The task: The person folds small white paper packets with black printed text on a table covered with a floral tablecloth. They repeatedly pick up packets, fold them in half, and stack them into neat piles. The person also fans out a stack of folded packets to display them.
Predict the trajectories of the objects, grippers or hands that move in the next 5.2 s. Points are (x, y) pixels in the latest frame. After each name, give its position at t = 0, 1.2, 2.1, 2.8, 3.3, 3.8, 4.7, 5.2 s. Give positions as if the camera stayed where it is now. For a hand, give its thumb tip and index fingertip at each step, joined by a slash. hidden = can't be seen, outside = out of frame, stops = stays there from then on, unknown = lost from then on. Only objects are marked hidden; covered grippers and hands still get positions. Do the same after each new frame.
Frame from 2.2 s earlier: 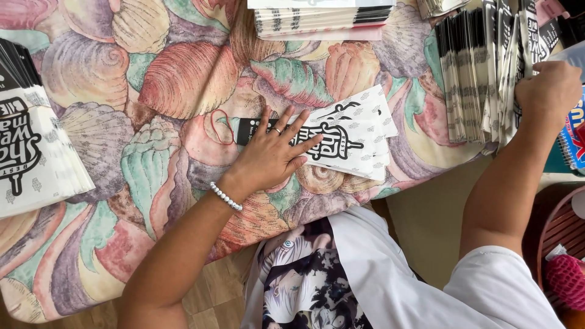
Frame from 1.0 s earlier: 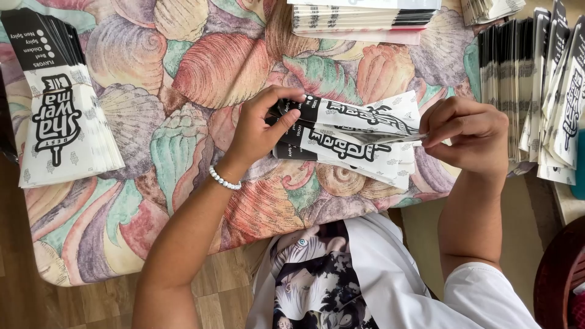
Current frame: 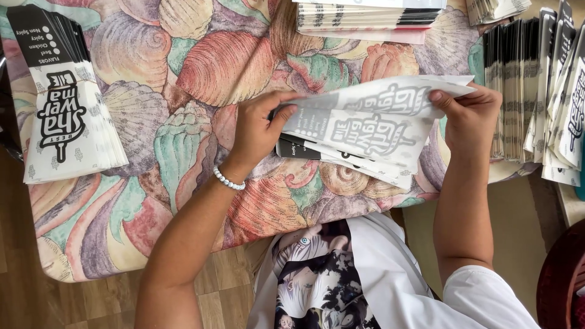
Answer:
small bunch of printed paper packets: (366, 119) (373, 145) (367, 123) hidden hidden hidden hidden hidden
small bunch of printed paper packets: hidden hidden hidden (557, 66) (556, 70) (516, 64) (361, 125) (365, 125)
left hand: (300, 110)/(302, 97) (315, 151)/(315, 127) (306, 160)/(309, 147) (332, 162)/(347, 133) (330, 163)/(346, 133) (331, 143)/(325, 89) (301, 115)/(298, 105) (299, 121)/(289, 111)
right hand: (430, 98)/(438, 86) (425, 108)/(434, 94) (429, 143)/(413, 133) (538, 111)/(563, 89) (543, 119)/(562, 110) (528, 120)/(548, 123) (425, 108)/(438, 77) (435, 102)/(447, 95)

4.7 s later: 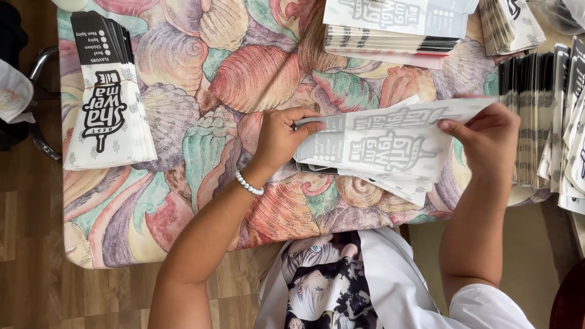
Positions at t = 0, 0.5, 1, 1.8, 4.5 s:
small bunch of printed paper packets: (379, 139) (383, 140) (421, 124) (388, 155) hidden
left hand: (324, 125)/(321, 116) (321, 131)/(313, 121) (323, 157)/(321, 125) (320, 156)/(330, 121) (330, 135)/(322, 84)
right hand: (441, 127)/(456, 100) (451, 123)/(462, 117) (485, 119)/(492, 111) (445, 130)/(446, 134) (525, 118)/(551, 134)

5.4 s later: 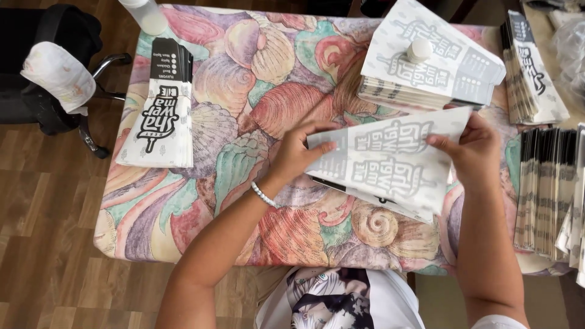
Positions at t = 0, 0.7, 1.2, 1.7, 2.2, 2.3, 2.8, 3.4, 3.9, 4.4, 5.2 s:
small bunch of printed paper packets: (384, 157) (380, 160) (428, 127) (402, 158) (390, 156) (432, 115) (375, 149) (372, 145) (373, 145) (370, 146) (383, 148)
left hand: (331, 145)/(332, 132) (325, 142)/(323, 132) (322, 143)/(320, 134) (332, 155)/(319, 114) (326, 145)/(327, 136) (321, 144)/(329, 142) (325, 183)/(335, 166) (326, 175)/(334, 164) (333, 168)/(335, 163) (332, 164)/(335, 162) (335, 174)/(338, 160)
right hand: (430, 140)/(446, 112) (435, 138)/(441, 130) (505, 124)/(517, 113) (459, 135)/(462, 133) (454, 133)/(459, 128) (485, 119)/(494, 108) (415, 168)/(406, 150) (400, 177)/(390, 155) (382, 191)/(383, 149) (379, 175)/(377, 160) (399, 170)/(396, 153)

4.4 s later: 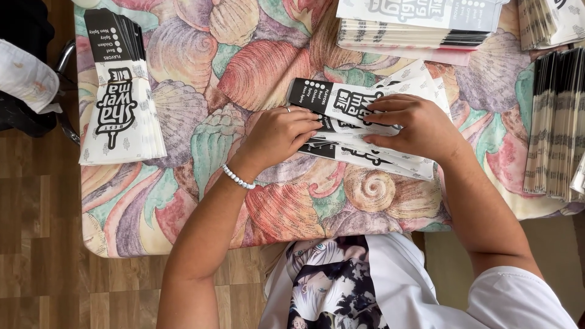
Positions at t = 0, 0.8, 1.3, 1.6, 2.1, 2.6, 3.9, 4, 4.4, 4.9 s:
small bunch of printed paper packets: (355, 104) (370, 105) hidden hidden hidden hidden hidden hidden hidden hidden
left hand: (315, 131)/(319, 128) (320, 143)/(321, 126) (351, 143)/(355, 103) (366, 95)/(361, 71) (354, 15)/(358, 8) (355, 4)/outside outside outside outside outside
right hand: (368, 137)/(364, 120) (390, 128)/(386, 108) (376, 114)/(367, 85) (400, 29)/(403, 4) (384, 13)/(382, 20) outside outside outside outside outside

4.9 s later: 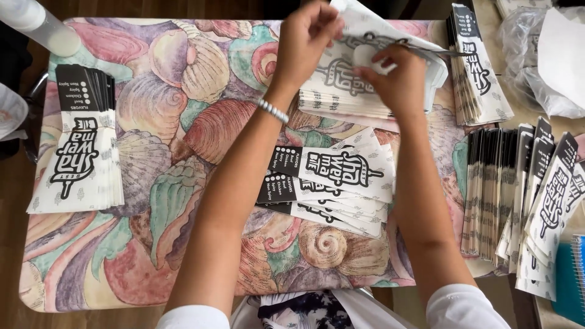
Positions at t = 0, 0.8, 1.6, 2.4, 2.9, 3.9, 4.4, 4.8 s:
fanned pile of folded printed packets: (329, 183) (329, 183) (334, 221) (323, 235) stops
small white bottle: (384, 64) (365, 60) stops
unfolded white printed wrapper sheet: (384, 37) (370, 111) (380, 111) (322, 132) (329, 140) (316, 139) (317, 165) (318, 184)
left hand: (340, 24)/(340, 25) (313, 171)/(299, 128) (321, 256)/(336, 201) (273, 150)/(272, 143) (276, 150)/(280, 144) (269, 151)/(273, 136) (278, 188)/(288, 168) (278, 135)/(278, 123)
right hand: (354, 74)/(374, 65) (413, 112)/(420, 111) (428, 119)/(431, 115) (365, 138)/(375, 120) (361, 141)/(371, 119) (358, 136)/(373, 107) (349, 120)/(348, 120) (318, 140)/(314, 138)

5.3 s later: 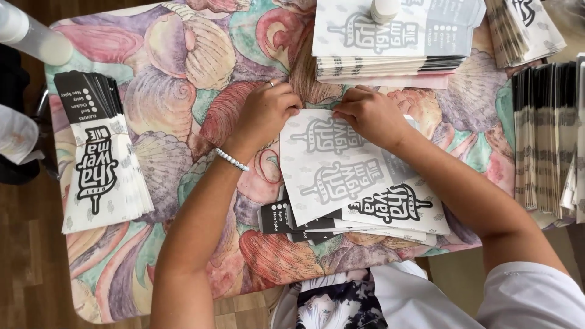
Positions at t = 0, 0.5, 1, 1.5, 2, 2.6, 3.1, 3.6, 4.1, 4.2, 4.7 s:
left hand: (301, 111)/(297, 109) (292, 109)/(291, 112) (295, 110)/(293, 120) (279, 108)/(276, 112) (303, 126)/(313, 113) (302, 131)/(316, 114) (310, 133)/(331, 120) (306, 133)/(333, 113) (308, 129)/(322, 119) (310, 128)/(321, 119) (311, 130)/(326, 122)
right hand: (340, 113)/(336, 111) (346, 117)/(335, 114) (345, 122)/(326, 118) (344, 118)/(317, 114) (356, 113)/(346, 120) (390, 122)/(369, 117) (391, 121)/(363, 119) (450, 114)/(434, 113) (383, 134)/(374, 129) (403, 135)/(394, 128) (369, 134)/(359, 126)

